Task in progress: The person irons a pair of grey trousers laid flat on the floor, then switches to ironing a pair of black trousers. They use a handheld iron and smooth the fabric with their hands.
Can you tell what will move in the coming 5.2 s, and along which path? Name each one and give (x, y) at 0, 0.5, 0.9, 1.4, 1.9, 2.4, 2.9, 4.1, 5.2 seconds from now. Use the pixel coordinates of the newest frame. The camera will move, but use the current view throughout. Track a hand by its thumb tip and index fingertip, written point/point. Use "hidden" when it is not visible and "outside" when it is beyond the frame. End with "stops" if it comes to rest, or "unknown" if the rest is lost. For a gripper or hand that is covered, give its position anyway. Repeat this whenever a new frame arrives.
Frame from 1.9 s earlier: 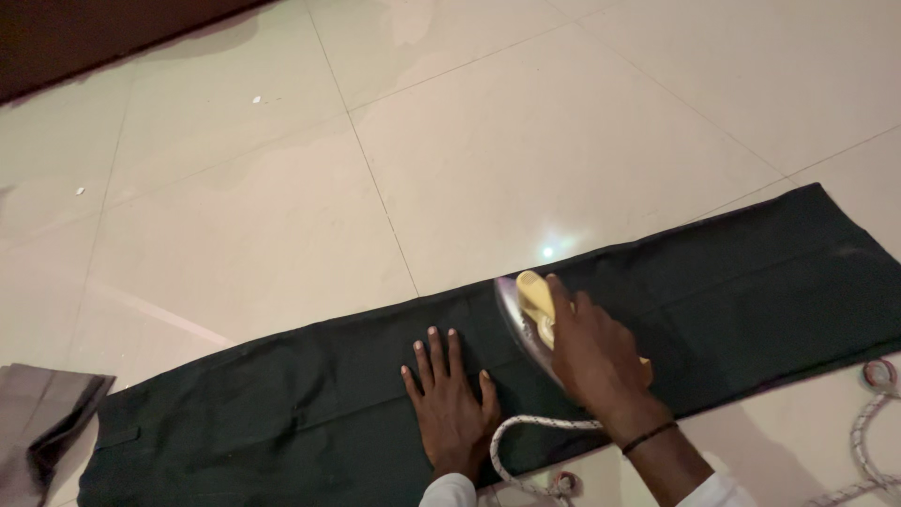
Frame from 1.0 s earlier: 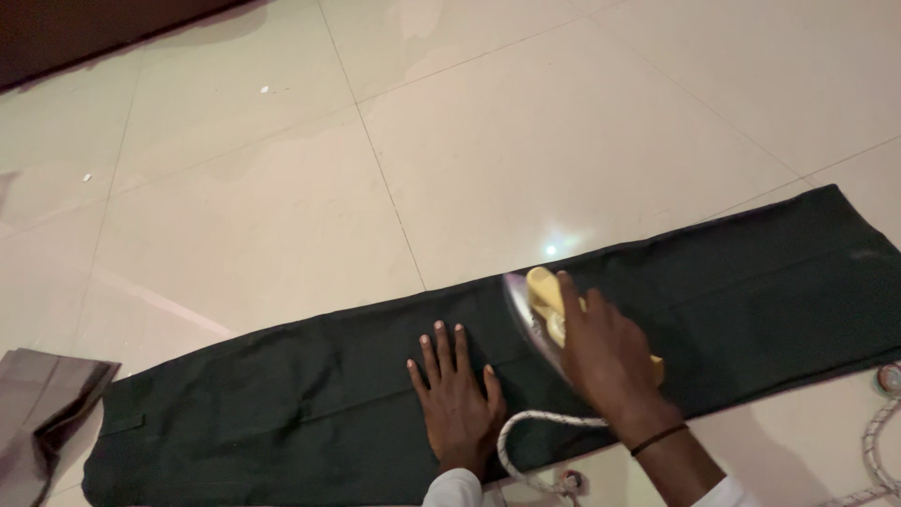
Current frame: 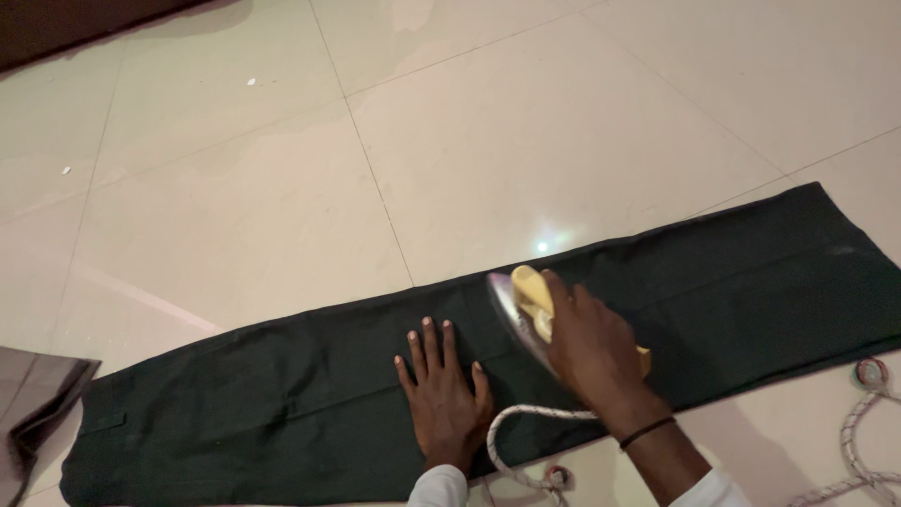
clothes iron with yellow handle: (556, 328) (567, 323) (573, 323) (544, 342) (582, 317) (548, 338) (580, 318) stops
right hand: (546, 331)/(551, 273) (562, 319)/(557, 274) (575, 319)/(570, 274) (523, 347)/(531, 288) (583, 314)/(575, 270) (535, 343)/(533, 288) (582, 313)/(574, 270) (575, 320)/(566, 272) (568, 333)/(562, 279)

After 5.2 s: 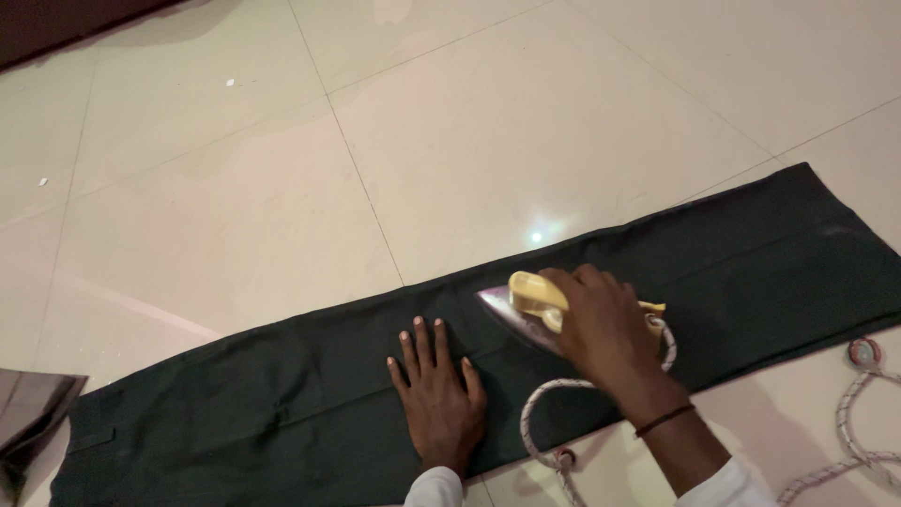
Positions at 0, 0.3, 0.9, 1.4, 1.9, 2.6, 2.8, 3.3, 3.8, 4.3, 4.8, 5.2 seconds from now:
clothes iron with yellow handle: (563, 315) (535, 333) (533, 339) (534, 338) (558, 315) (558, 320) (549, 328) (543, 319) (540, 320) stops
right hand: (555, 330)/(547, 275) (529, 338)/(512, 285) (522, 347)/(511, 295) (521, 353)/(512, 293) (549, 315)/(542, 270) (557, 321)/(541, 274) (548, 324)/(531, 277) (532, 316)/(523, 265) (531, 319)/(523, 271) (524, 308)/(522, 278) (523, 323)/(521, 283) (529, 322)/(523, 278)

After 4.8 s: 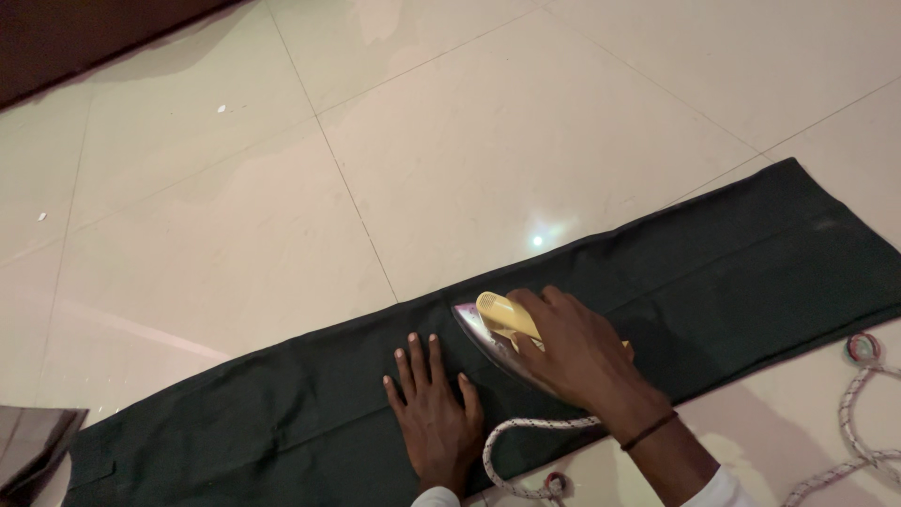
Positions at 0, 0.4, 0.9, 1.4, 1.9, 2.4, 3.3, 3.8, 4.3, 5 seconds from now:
clothes iron with yellow handle: (534, 344) (534, 342) (533, 331) (527, 346) (521, 337) (552, 316) (516, 345) (549, 320) (520, 342) (536, 335)
right hand: (516, 340)/(511, 297) (522, 338)/(513, 292) (517, 324)/(515, 280) (511, 345)/(503, 296) (506, 330)/(503, 281) (541, 301)/(544, 260) (506, 338)/(503, 287) (542, 307)/(544, 265) (511, 333)/(517, 291) (523, 330)/(529, 286)

